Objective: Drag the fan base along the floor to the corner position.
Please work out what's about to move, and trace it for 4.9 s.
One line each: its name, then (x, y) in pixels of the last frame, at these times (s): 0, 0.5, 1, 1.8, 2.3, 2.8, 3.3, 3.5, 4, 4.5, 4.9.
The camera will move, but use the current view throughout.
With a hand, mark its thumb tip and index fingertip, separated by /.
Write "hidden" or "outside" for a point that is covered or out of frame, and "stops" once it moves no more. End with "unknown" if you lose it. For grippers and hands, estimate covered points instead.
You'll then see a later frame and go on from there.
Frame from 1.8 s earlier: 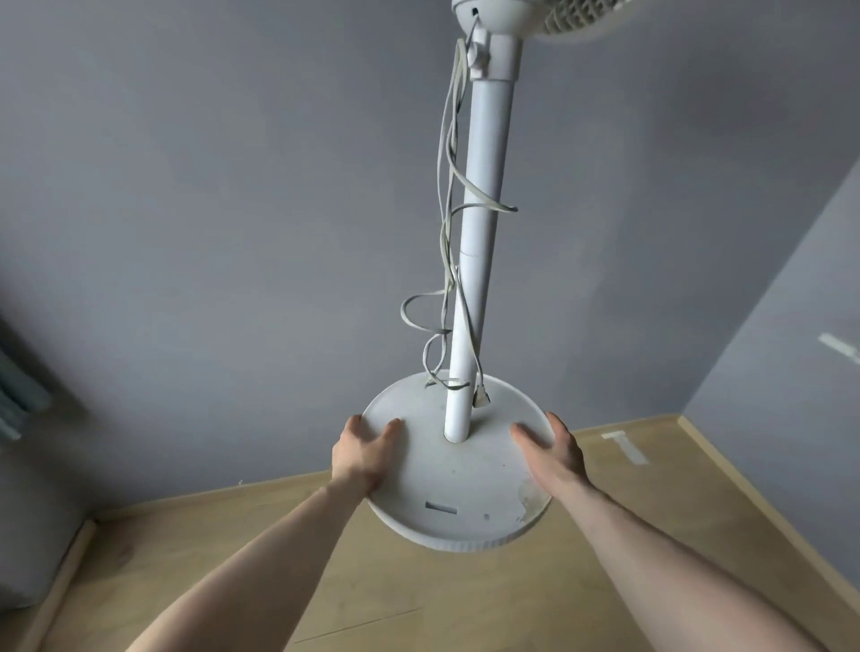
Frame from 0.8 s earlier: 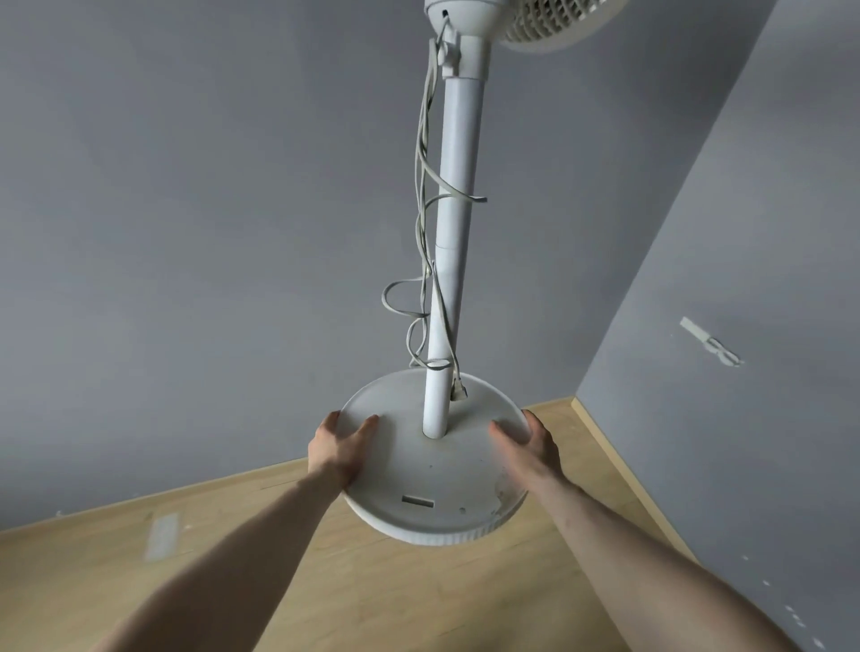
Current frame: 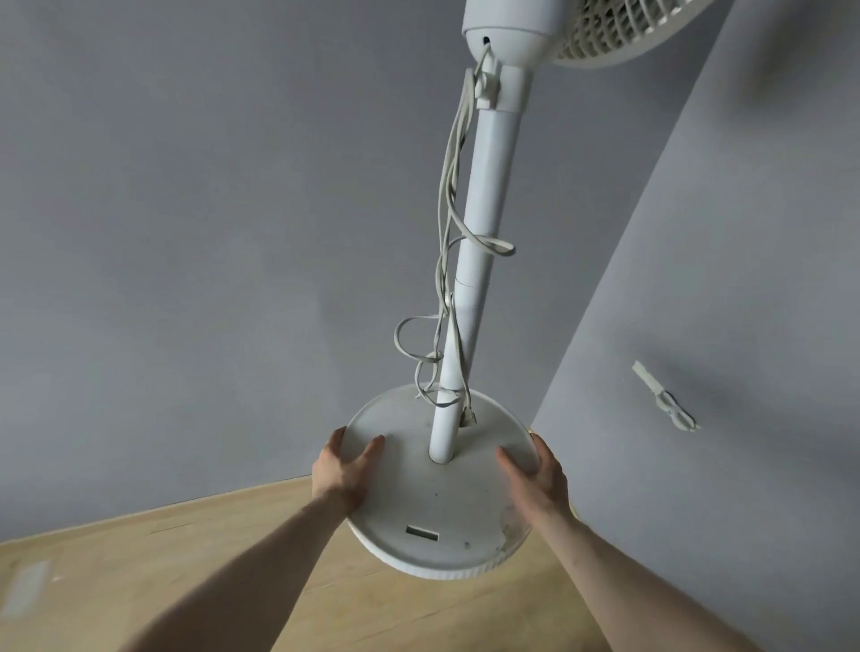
white pedestal fan: (474, 258) (515, 254) (547, 276) (510, 392) (504, 437) (493, 449) (492, 455) (495, 459) (498, 461) (501, 458) (521, 452)
white power cord: (446, 255) (513, 242) (566, 269) (510, 400) (506, 448) (495, 461) (491, 466) (494, 467) (497, 468) (502, 465) (517, 483)
left hand: (380, 438)/(358, 432) (435, 422)/(406, 423) (492, 434)/(453, 441) (483, 490)/(461, 498) (475, 507)/(458, 512) (471, 511)/(454, 515) (469, 512)/(453, 515) (474, 515)/(457, 518) (476, 518)/(458, 520) (476, 517)/(457, 511) (476, 520)/(456, 510)
right hand: (499, 446)/(512, 439) (537, 420)/(545, 413) (570, 415)/(572, 406) (536, 475)/(536, 464) (520, 494)/(520, 486) (509, 497)/(510, 488) (507, 500)/(508, 492) (509, 503)/(511, 493) (512, 502)/(514, 495) (511, 496)/(516, 486) (509, 507)/(515, 488)

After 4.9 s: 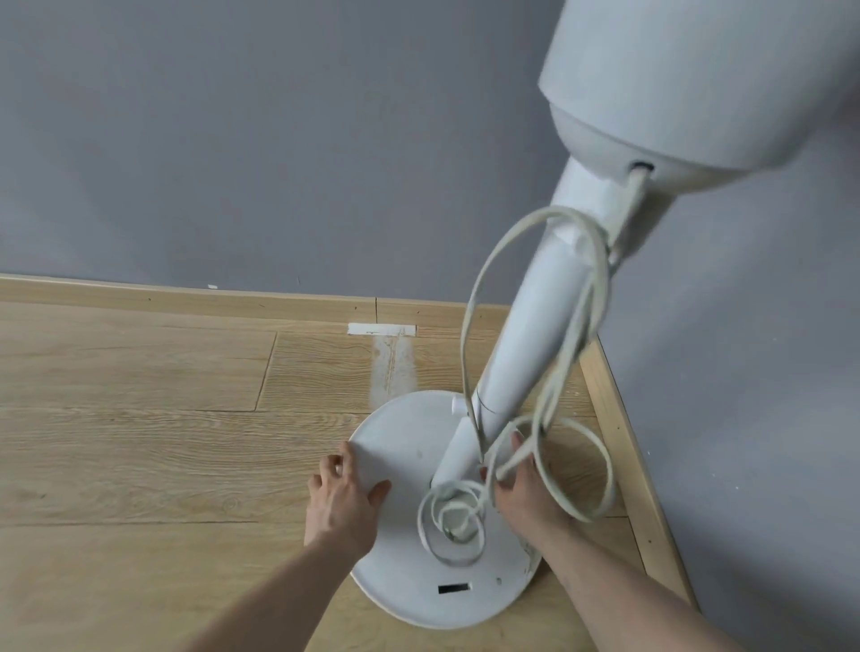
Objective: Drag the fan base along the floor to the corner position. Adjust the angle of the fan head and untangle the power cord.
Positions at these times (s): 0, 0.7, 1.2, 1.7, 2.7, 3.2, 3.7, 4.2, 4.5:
white pedestal fan: (551, 296) (550, 217) (550, 217) (550, 217) (550, 217) (555, 227) (566, 243) (655, 236) (693, 268)
white power cord: (544, 390) (544, 390) (544, 390) (544, 390) (544, 390) (544, 390) (481, 381) (553, 411) (617, 441)
left hand: (381, 476)/(339, 438) (406, 441)/(390, 369) (360, 565)/(378, 330) unknown
right hand: (482, 468)/(513, 429) (536, 482)/(535, 446) (765, 566)/(730, 399) unknown

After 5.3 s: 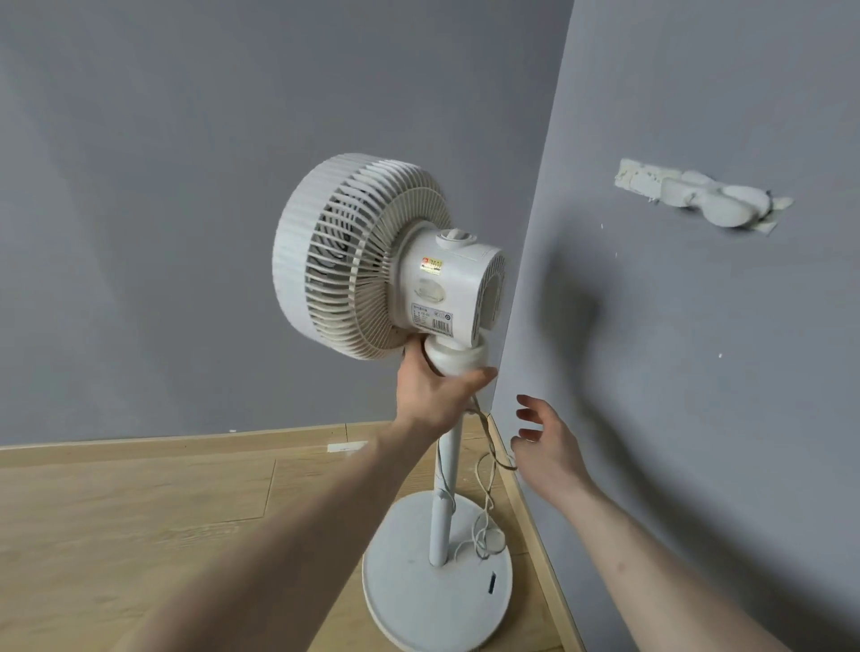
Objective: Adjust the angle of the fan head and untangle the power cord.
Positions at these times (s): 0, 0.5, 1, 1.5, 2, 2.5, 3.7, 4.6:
white pedestal fan: (451, 390) (455, 385) (446, 389) (441, 390) (452, 382) (455, 374) (442, 362) (440, 358)
white power cord: (486, 477) (492, 457) (470, 491) (470, 491) (470, 491) (470, 491) (470, 491) (487, 460)
left hand: (492, 369)/(443, 336) (482, 367)/(459, 341) (385, 418)/(386, 392) (363, 331)/(279, 296) (398, 326)/(313, 282) (407, 319)/(332, 273) (387, 319)/(309, 272) (382, 324)/(306, 260)
right hand: (522, 438)/(517, 398) (501, 424)/(512, 388) (426, 381)/(463, 344) (423, 381)/(459, 350) (444, 377)/(463, 378) (450, 374)/(462, 374) (437, 364)/(449, 363) (495, 385)/(486, 389)

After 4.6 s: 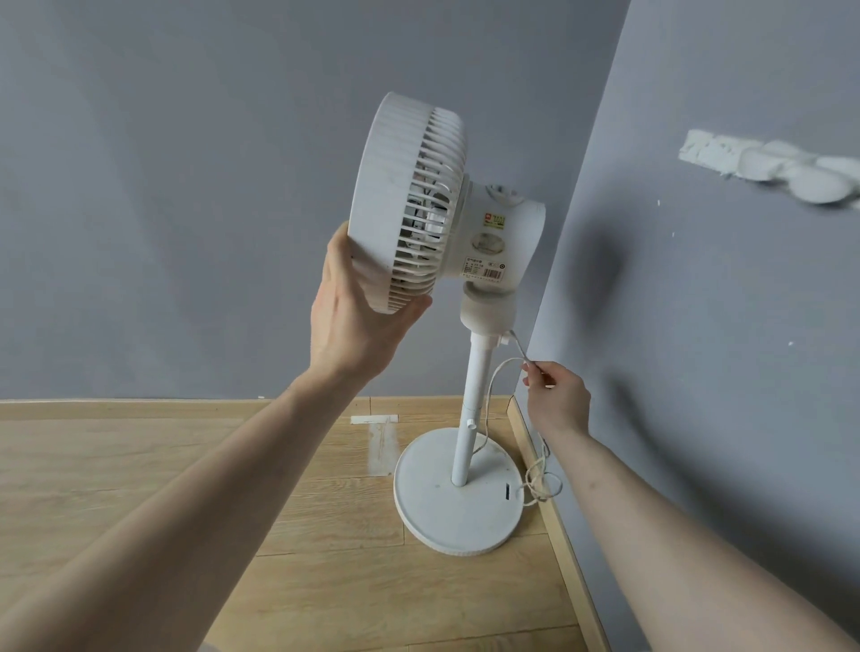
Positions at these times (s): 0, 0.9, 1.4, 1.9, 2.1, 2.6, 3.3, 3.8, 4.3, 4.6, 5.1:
white power cord: (536, 437) (641, 474) (799, 620) (731, 575) (688, 513) (612, 508) (586, 505) (555, 455) (585, 493) (561, 480) (604, 477)
left hand: (432, 294)/(358, 225) (467, 400)/(459, 347) (553, 439)/(560, 395) (589, 418)/(587, 433) (563, 395)/(570, 411) (469, 332)/(486, 348) (543, 380)/(528, 326) (416, 313)/(407, 299) (489, 325)/(476, 324) (490, 321)/(474, 317) (552, 425)/(552, 423)
right hand: (534, 365)/(524, 369) (653, 342)/(654, 377) (774, 394)/(777, 459) (708, 503)/(779, 544) (723, 491)/(789, 518) (639, 591)/(668, 615) (534, 448)/(526, 447) (645, 555)/(639, 563) (514, 493)/(525, 412) (518, 443)/(514, 423) (568, 423)/(542, 417)

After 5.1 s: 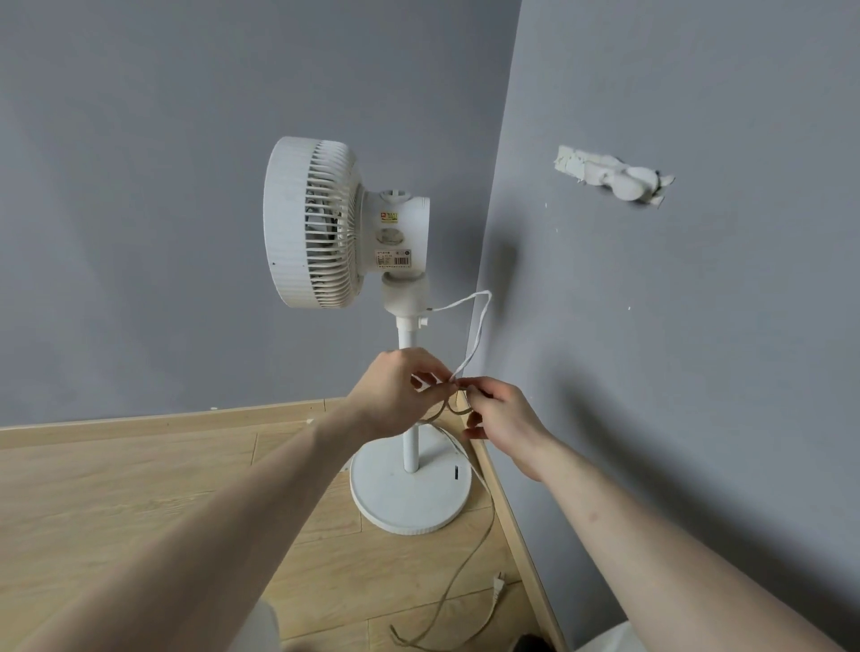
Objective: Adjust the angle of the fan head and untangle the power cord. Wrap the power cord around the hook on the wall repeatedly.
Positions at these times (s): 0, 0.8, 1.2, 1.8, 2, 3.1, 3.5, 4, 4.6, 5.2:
white power cord: (457, 401) (448, 378) (456, 373) (468, 405) (476, 397) (604, 303) (597, 247) (665, 209) (653, 214) (654, 230)
left hand: (454, 386)/(455, 386) (445, 348)/(441, 355) (422, 327)/(418, 335) (431, 313)/(431, 336) (432, 306)/(435, 328) (456, 362)/(457, 334) (501, 329)/(502, 293) (542, 246)/(535, 211) (559, 193)/(568, 173) (565, 217)/(589, 186)
right hand: (471, 387)/(452, 384) (430, 400)/(429, 384) (480, 380)/(469, 394) (515, 429)/(504, 437) (508, 403)/(488, 403) (543, 256)/(527, 254) (583, 191)/(564, 189) (631, 144)/(617, 138) (672, 134)/(643, 124) (696, 155)/(686, 149)

